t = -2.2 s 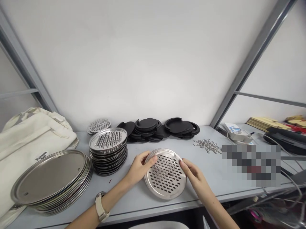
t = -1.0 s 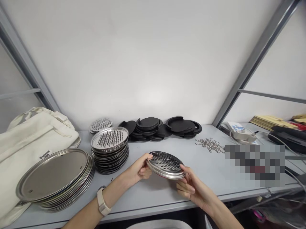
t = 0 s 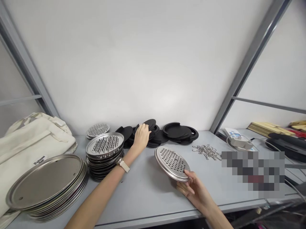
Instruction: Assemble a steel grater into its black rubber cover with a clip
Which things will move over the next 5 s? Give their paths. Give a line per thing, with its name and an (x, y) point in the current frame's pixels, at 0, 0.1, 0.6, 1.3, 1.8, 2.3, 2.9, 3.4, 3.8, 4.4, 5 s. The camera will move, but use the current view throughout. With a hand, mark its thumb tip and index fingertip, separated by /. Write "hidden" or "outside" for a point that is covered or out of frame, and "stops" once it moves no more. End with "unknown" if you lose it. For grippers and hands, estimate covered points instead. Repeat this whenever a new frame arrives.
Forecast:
round perforated steel grater: (172, 163) (174, 163) (202, 163) (165, 180) (163, 181) (169, 177) (163, 182) (167, 181) (169, 180) stops
round black rubber cover: (147, 126) (149, 120) (152, 177) (148, 178) (146, 178) (147, 177) (145, 179) (146, 178) (144, 178) (140, 180) (140, 180)
left hand: (150, 131)/(150, 128) (152, 130)/(151, 125) (133, 184)/(147, 182) (141, 161)/(144, 163) (142, 164)/(144, 164) (142, 163)/(144, 163) (142, 164)/(143, 165) (142, 164)/(141, 164) (144, 165)/(149, 163) (151, 172)/(153, 168) (152, 173)/(156, 172)
right hand: (185, 169)/(190, 186) (186, 168)/(191, 186) (216, 168)/(225, 185) (178, 180)/(189, 198) (175, 182)/(183, 197) (178, 174)/(185, 185) (172, 181)/(176, 192) (176, 177)/(182, 190) (180, 177)/(183, 181) (179, 174)/(180, 172) (179, 172)/(181, 172)

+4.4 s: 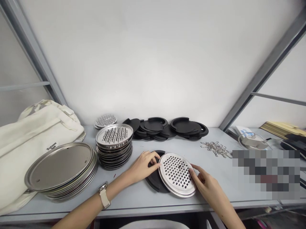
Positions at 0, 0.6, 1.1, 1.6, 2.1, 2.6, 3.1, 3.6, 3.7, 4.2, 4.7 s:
round perforated steel grater: (177, 174) (177, 172) (177, 177) (177, 176) (177, 178) (182, 183) (173, 172) (174, 173) (174, 173) (172, 173) (169, 174)
round black rubber cover: (157, 172) (157, 172) (157, 172) (157, 172) (157, 172) (154, 173) (153, 174) (153, 174) (154, 174) (153, 175) (155, 178)
left hand: (161, 164)/(162, 161) (162, 166)/(165, 165) (162, 166)/(162, 155) (163, 162)/(163, 162) (163, 163)/(163, 163) (148, 150)/(149, 153) (151, 155)/(150, 159) (152, 156)/(153, 159) (152, 156)/(153, 159) (153, 157)/(154, 159) (150, 153)/(153, 157)
right hand: (189, 169)/(188, 166) (188, 166)/(190, 167) (188, 165)/(185, 171) (192, 164)/(192, 173) (190, 164)/(186, 170) (187, 166)/(183, 162) (181, 162)/(179, 156) (181, 160)/(178, 156) (181, 160)/(178, 156) (179, 162)/(179, 160) (182, 163)/(184, 167)

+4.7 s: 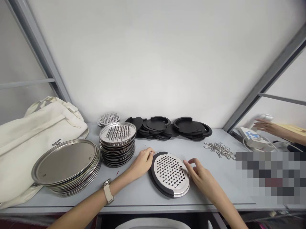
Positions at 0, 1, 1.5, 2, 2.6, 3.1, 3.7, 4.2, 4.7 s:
small metal clip: hidden hidden hidden hidden hidden (216, 146) (201, 138) (169, 154) (169, 153)
left hand: (153, 152)/(156, 156) (155, 156)/(153, 158) (155, 157)/(152, 158) (154, 156)/(153, 157) (153, 154)/(153, 155) (153, 154)/(152, 155) (155, 153)/(158, 152) (169, 153)/(171, 156) (167, 155)/(168, 157)
right hand: (185, 163)/(187, 167) outside unknown

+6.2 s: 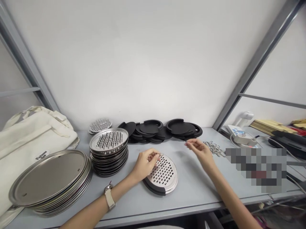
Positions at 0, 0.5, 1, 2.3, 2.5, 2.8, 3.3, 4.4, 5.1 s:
small metal clip: (159, 155) (161, 155) (164, 159) (164, 158) (164, 158) (164, 159) (165, 162) stops
small metal clip: (186, 144) (165, 157) (166, 159) (167, 159) (167, 159) (167, 159) (167, 161) stops
left hand: (159, 154)/(160, 157) (163, 156)/(162, 157) (166, 162)/(167, 162) (163, 158)/(165, 158) (163, 159)/(164, 160) (162, 160)/(164, 162) (162, 163)/(166, 164) (165, 163)/(167, 163) (165, 164)/(168, 165)
right hand: (189, 143)/(188, 142) (169, 160)/(168, 159) (169, 162)/(168, 161) (167, 164)/(168, 165) (168, 165)/(168, 166) (168, 165)/(168, 165) (167, 165)/(168, 166) (168, 161)/(167, 163) (168, 162)/(167, 167)

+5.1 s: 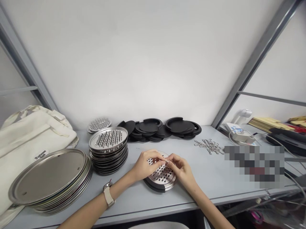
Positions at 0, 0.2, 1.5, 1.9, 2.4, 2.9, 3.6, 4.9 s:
round black rubber cover: (153, 182) (153, 182) (153, 182) (153, 182) (153, 182) (154, 179) (157, 176) (160, 169)
small metal clip: (165, 161) (165, 161) (164, 156) (166, 155) (172, 151) (173, 155) (175, 155) (177, 150)
small metal clip: (167, 161) (166, 161) (167, 157) (167, 154) (174, 150) (174, 155) (176, 155) (178, 151)
left hand: (165, 161)/(167, 162) (165, 161)/(166, 162) (163, 156)/(163, 157) (165, 161)/(164, 162) (162, 179)/(164, 165) (147, 183)/(159, 171) (153, 182)/(161, 177) (154, 152)/(154, 155)
right hand: (167, 160)/(167, 165) (166, 161)/(165, 167) (168, 158)/(168, 161) (172, 156)/(169, 156) (175, 152)/(169, 149) (175, 154)/(170, 155) (177, 155)/(172, 155) (181, 151)/(176, 149)

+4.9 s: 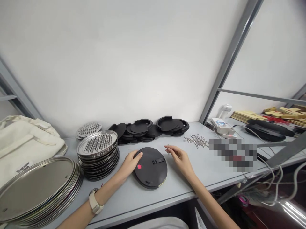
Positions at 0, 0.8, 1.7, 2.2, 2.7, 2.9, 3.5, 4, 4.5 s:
round black rubber cover: (150, 167) (148, 169) (148, 169) (148, 169) (143, 170) (141, 170) (138, 171) stops
small metal clip: (166, 148) (164, 148) (160, 154) (160, 155) (155, 153) (144, 152) (144, 146) (142, 150) (140, 153)
small metal clip: (167, 148) (164, 149) (161, 155) (160, 156) (156, 153) (145, 152) (145, 147) (143, 150) (142, 153)
right hand: (169, 148)/(165, 147) (166, 151)/(164, 149) (162, 157)/(160, 154) (162, 157)/(159, 154) (158, 156)/(152, 157) (150, 153)/(145, 154) (146, 148)/(144, 148) (143, 149)/(144, 150) (142, 153)/(142, 151)

